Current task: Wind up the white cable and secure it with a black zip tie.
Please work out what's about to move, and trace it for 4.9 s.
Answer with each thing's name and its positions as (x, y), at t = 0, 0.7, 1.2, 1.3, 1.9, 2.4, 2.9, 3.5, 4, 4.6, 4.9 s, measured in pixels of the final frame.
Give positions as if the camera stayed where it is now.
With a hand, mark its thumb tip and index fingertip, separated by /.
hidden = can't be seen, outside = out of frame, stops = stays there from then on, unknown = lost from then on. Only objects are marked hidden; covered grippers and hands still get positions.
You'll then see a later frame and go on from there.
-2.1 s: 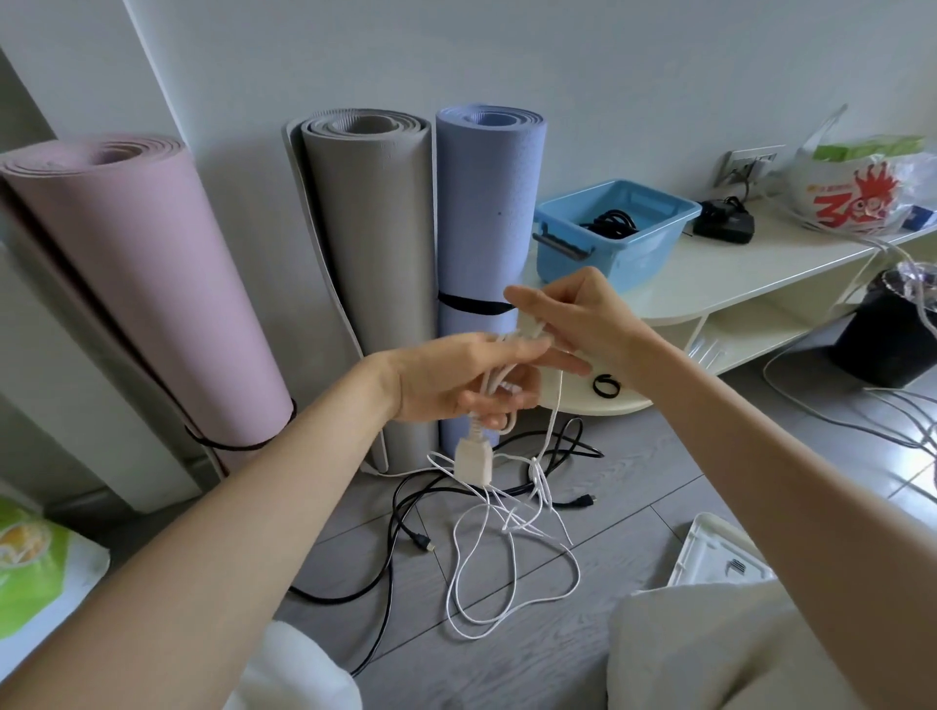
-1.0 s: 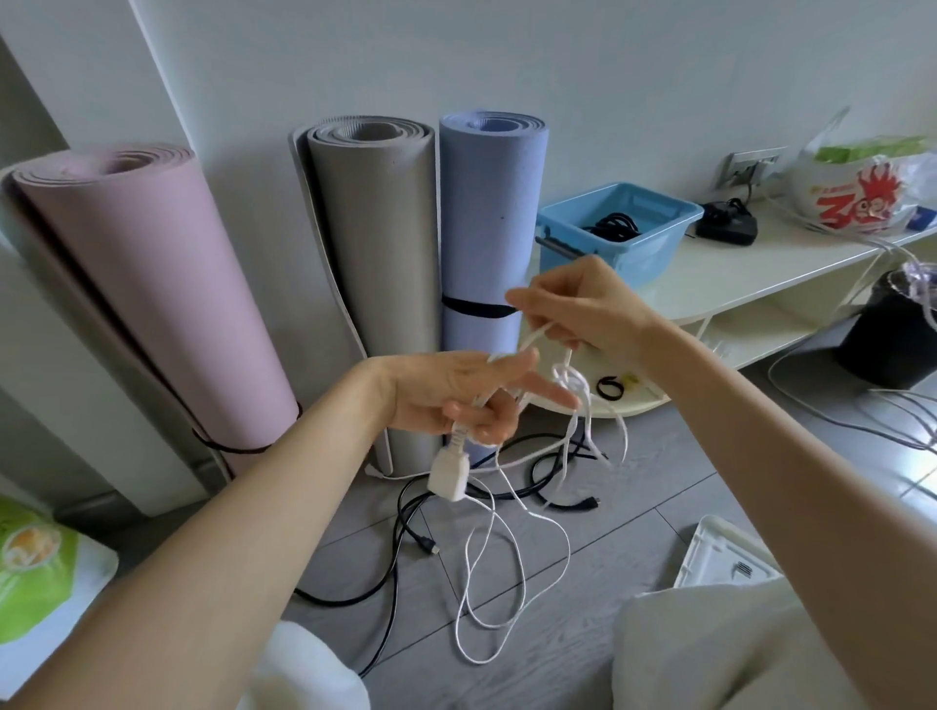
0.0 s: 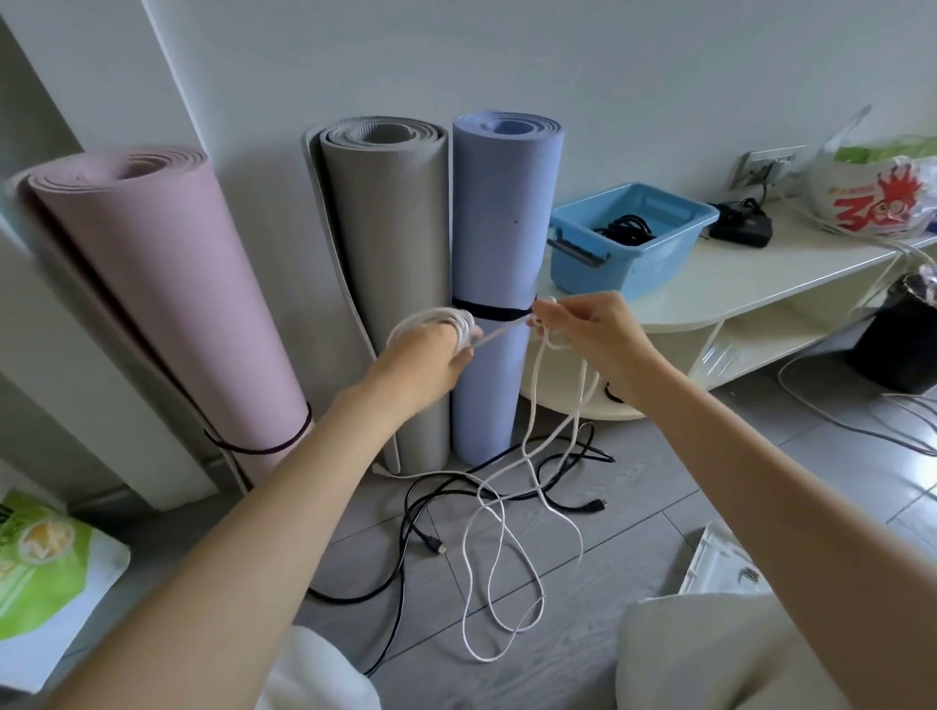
white cable with plug: (490, 337) (477, 330) (469, 345) (464, 358) (454, 373) (484, 390) (494, 337) (499, 388) (469, 328) (486, 387) (512, 348)
left hand: (464, 341)/(475, 330) (423, 319)/(427, 344) (449, 357)/(454, 380) (473, 353)/(478, 380) (444, 288)/(453, 295) (507, 306)/(573, 357) (480, 268)/(527, 272) (544, 420)/(551, 388) (503, 276)/(473, 261) (507, 418)/(524, 415) (553, 333)/(604, 328)
right hand: (530, 302)/(524, 335) (519, 344)/(554, 353) (563, 334)/(570, 340) (519, 354)/(518, 340) (482, 397)/(494, 419) (491, 339)/(530, 342) (494, 354)/(515, 385) (516, 299)/(563, 328) (491, 355)/(521, 392) (553, 256)/(593, 288) (567, 305)/(582, 331)

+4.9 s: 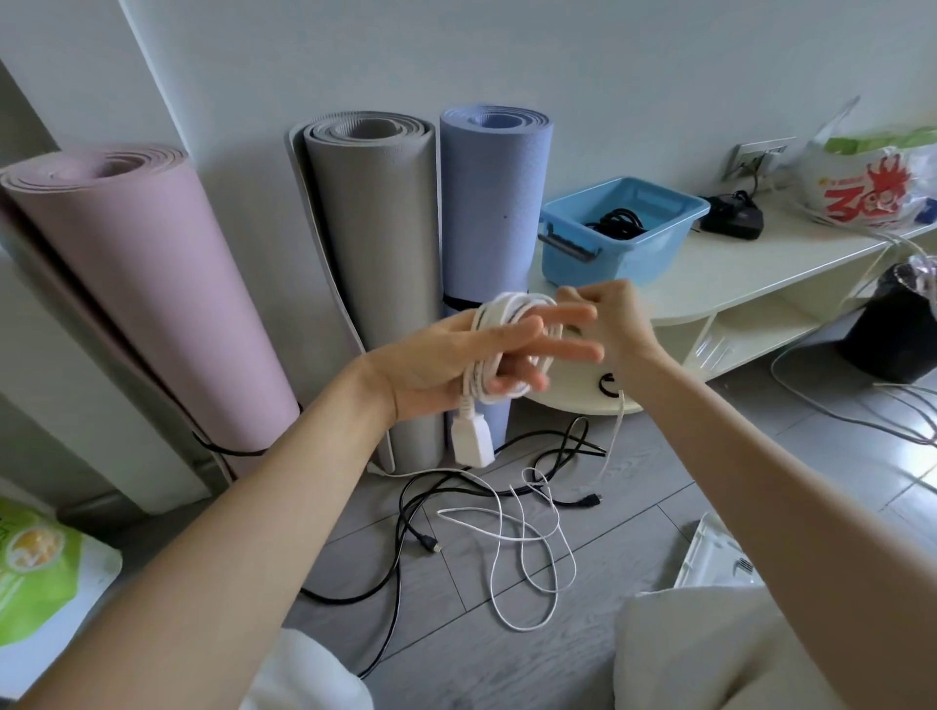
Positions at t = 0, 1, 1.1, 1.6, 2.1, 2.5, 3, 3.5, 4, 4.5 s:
white cable with plug: (501, 344) (473, 375) (501, 365) (466, 335) (486, 395) (518, 340) (432, 369) (507, 383) (422, 318) (451, 363)
left hand: (540, 329)/(592, 322) (506, 399)/(513, 401) (544, 380)/(548, 407) (538, 321)/(511, 359) (502, 415)/(481, 447) (519, 281)/(518, 320) (497, 297)/(454, 354) (554, 363)/(511, 397) (450, 289)/(434, 281) (464, 284)/(486, 364)
right hand: (557, 299)/(572, 326) (521, 260)/(562, 297) (556, 247)/(591, 280) (490, 373)/(498, 406) (545, 274)/(577, 306) (550, 306)/(567, 334) (487, 340)/(521, 381) (534, 291)/(568, 324) (464, 368)/(491, 419) (521, 278)/(553, 306)

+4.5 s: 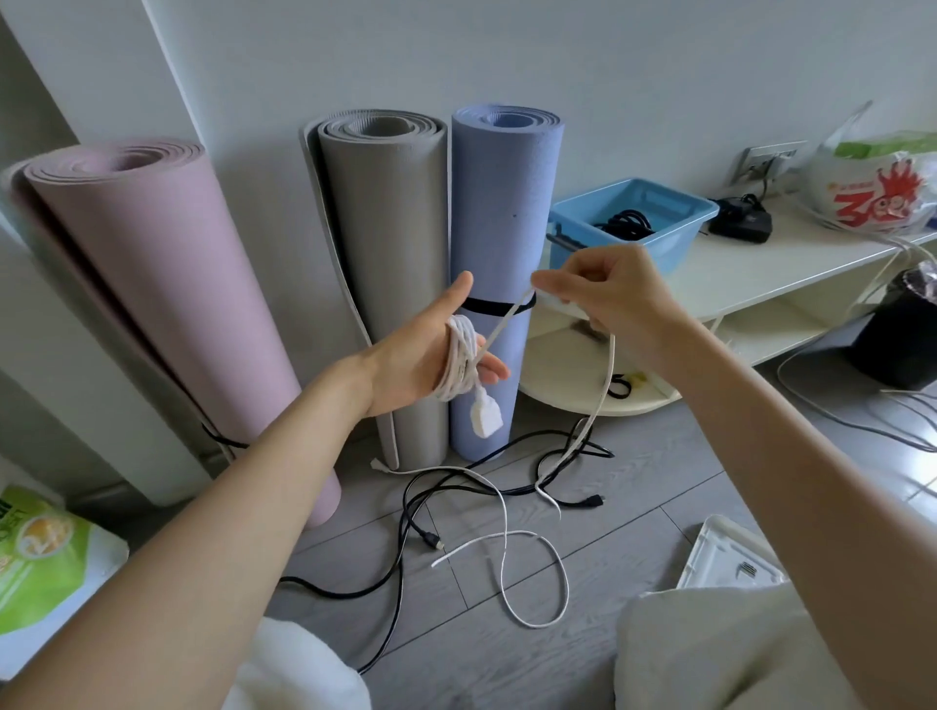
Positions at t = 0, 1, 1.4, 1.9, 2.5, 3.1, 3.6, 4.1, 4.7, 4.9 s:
white cable with plug: (460, 359) (419, 317) (479, 371) (480, 292) (450, 363) (511, 300) (499, 393) (406, 283) (507, 301) (402, 267)
left hand: (474, 280)/(494, 360) (425, 223)/(429, 288) (507, 290)/(513, 377) (393, 176)/(494, 238) (490, 289)/(469, 360) (427, 179)/(533, 243) (530, 299)/(534, 410) (357, 196)/(403, 251) (452, 177)/(553, 264) (333, 181)/(382, 233)
right hand: (530, 276)/(562, 304) (474, 347)/(512, 381) (543, 290)/(587, 313) (510, 343)/(522, 365) (508, 310)/(565, 326) (502, 336)/(514, 353) (550, 269)/(591, 303) (483, 353)/(532, 383) (543, 317)/(552, 342) (486, 333)/(535, 368)

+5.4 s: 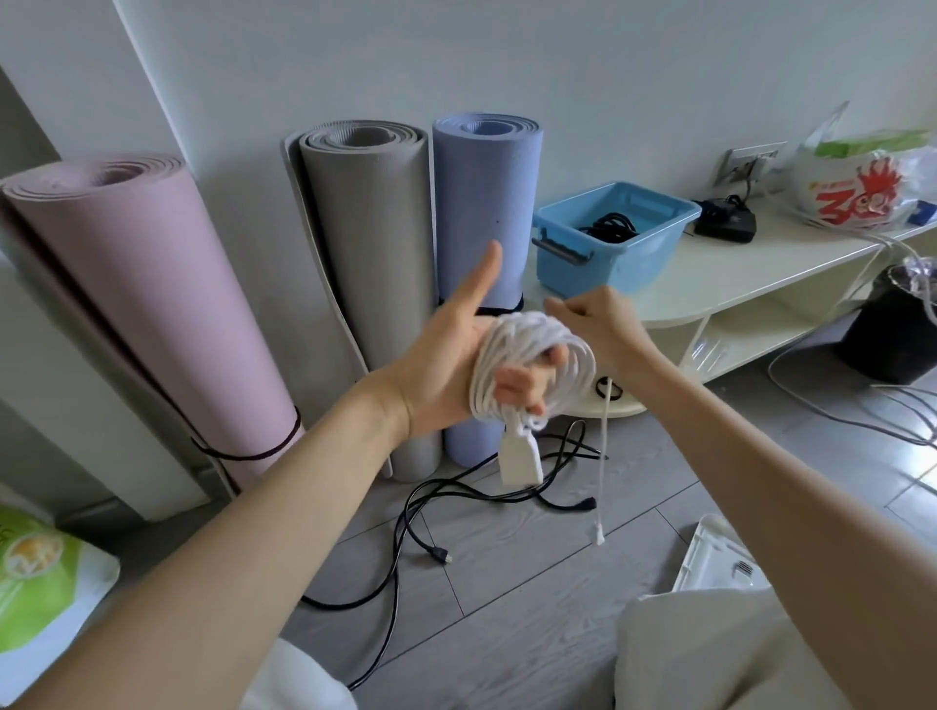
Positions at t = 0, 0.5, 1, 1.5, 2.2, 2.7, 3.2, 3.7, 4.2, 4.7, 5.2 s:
white cable with plug: (523, 363) (417, 322) (489, 310) (522, 415) (548, 431) (590, 438) (586, 434) (556, 432) (505, 411) (493, 449) (467, 459)
black zip tie: (608, 388) (608, 388) (608, 388) (608, 388) (608, 388) (608, 388) (597, 384) (581, 382) (526, 399) (513, 412) (489, 426)
left hand: (507, 254)/(565, 377) (381, 228)/(407, 296) (435, 186)/(525, 274) (594, 385)/(556, 419) (577, 390)/(559, 416) (597, 410)/(588, 425) (590, 412)/(581, 423) (565, 405)/(549, 420) (529, 377)/(501, 397) (525, 395)/(520, 424) (508, 415)/(486, 440)
right hand: (549, 298)/(582, 328) (464, 352)/(529, 371) (531, 354)/(537, 375) (504, 310)/(544, 355) (576, 358)/(583, 404) (602, 404)/(607, 423) (613, 406)/(600, 396) (587, 389)/(580, 387) (531, 398)/(529, 401) (501, 422)/(500, 369) (470, 437)/(484, 404)

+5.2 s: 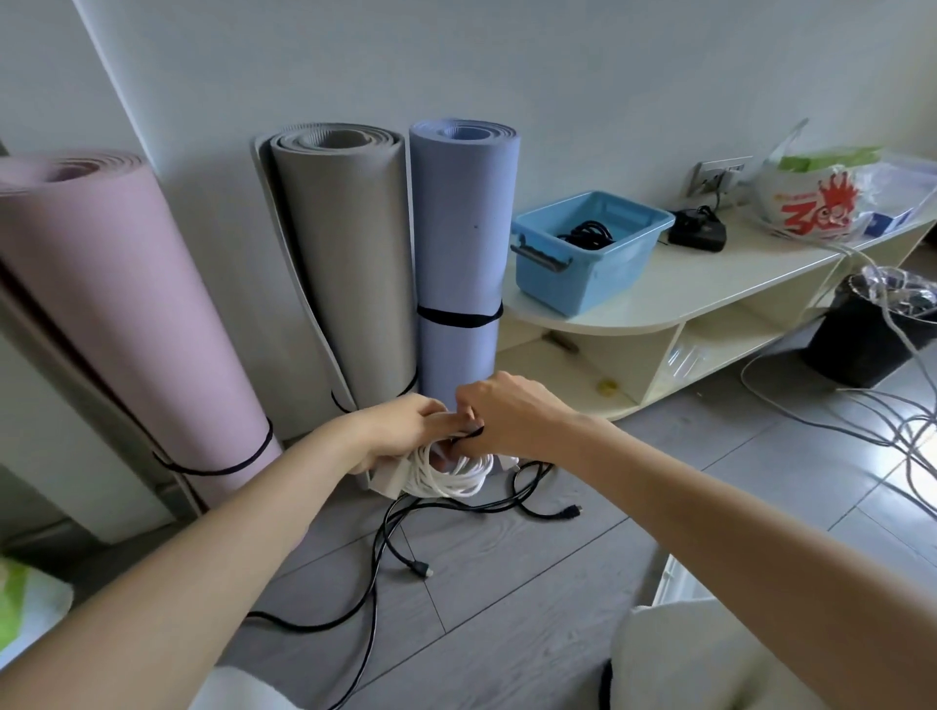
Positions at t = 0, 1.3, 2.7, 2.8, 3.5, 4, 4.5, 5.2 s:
white cable with plug: (447, 468) (467, 429) (462, 444) (465, 444) (478, 422) (494, 410) (476, 391) (464, 385)
black zip tie: (468, 433) (485, 398) (488, 394) (492, 391) (500, 375) (512, 371) (485, 357) (465, 342)
left hand: (488, 422)/(466, 449) (480, 380)/(478, 393) (484, 397)/(483, 399) (488, 393)/(487, 394) (491, 374)/(493, 367) (498, 385)/(510, 358) (477, 357)/(484, 344) (460, 343)/(474, 354)
right hand: (449, 445)/(464, 411) (460, 398)/(479, 378) (492, 383)/(500, 383) (495, 378)/(505, 377) (493, 361)/(510, 357) (488, 345)/(494, 364) (488, 372)/(476, 344) (471, 356)/(476, 350)

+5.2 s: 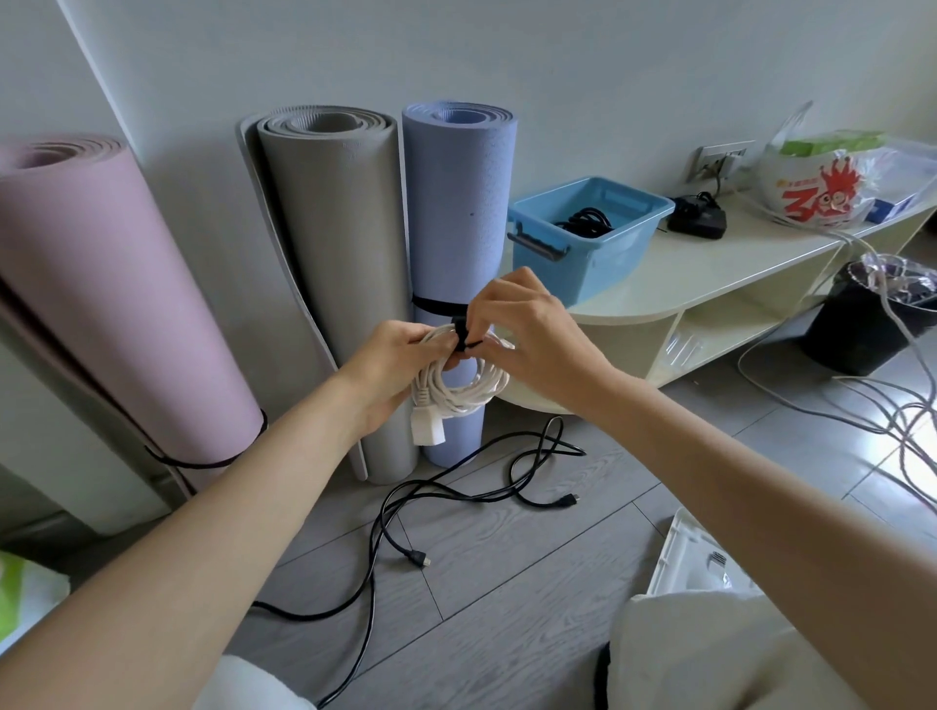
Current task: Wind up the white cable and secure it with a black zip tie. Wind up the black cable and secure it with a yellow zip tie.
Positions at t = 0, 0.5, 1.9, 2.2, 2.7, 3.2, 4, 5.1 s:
white cable with plug: (460, 378) (485, 424) hidden hidden hidden (581, 225) stops
black zip tie: (461, 334) (504, 395) hidden hidden hidden (571, 222) stops
black cable: (411, 496) (411, 496) (411, 496) (411, 496) (417, 491) (415, 465) (458, 499) (500, 549)
left hand: (456, 334)/(470, 345) (498, 396)/(498, 389) (416, 459)/(423, 457) (384, 504)/(399, 505) (408, 513)/(423, 516) (431, 326)/(441, 337) (442, 347)/(444, 354) (491, 297)/(459, 325)
right hand: (467, 348)/(473, 342) (501, 394)/(489, 373) (475, 395)/(472, 402) (432, 520)/(433, 526) (418, 528)/(422, 540) (467, 323)/(461, 335) (525, 162)/(499, 181) (419, 411)/(471, 427)

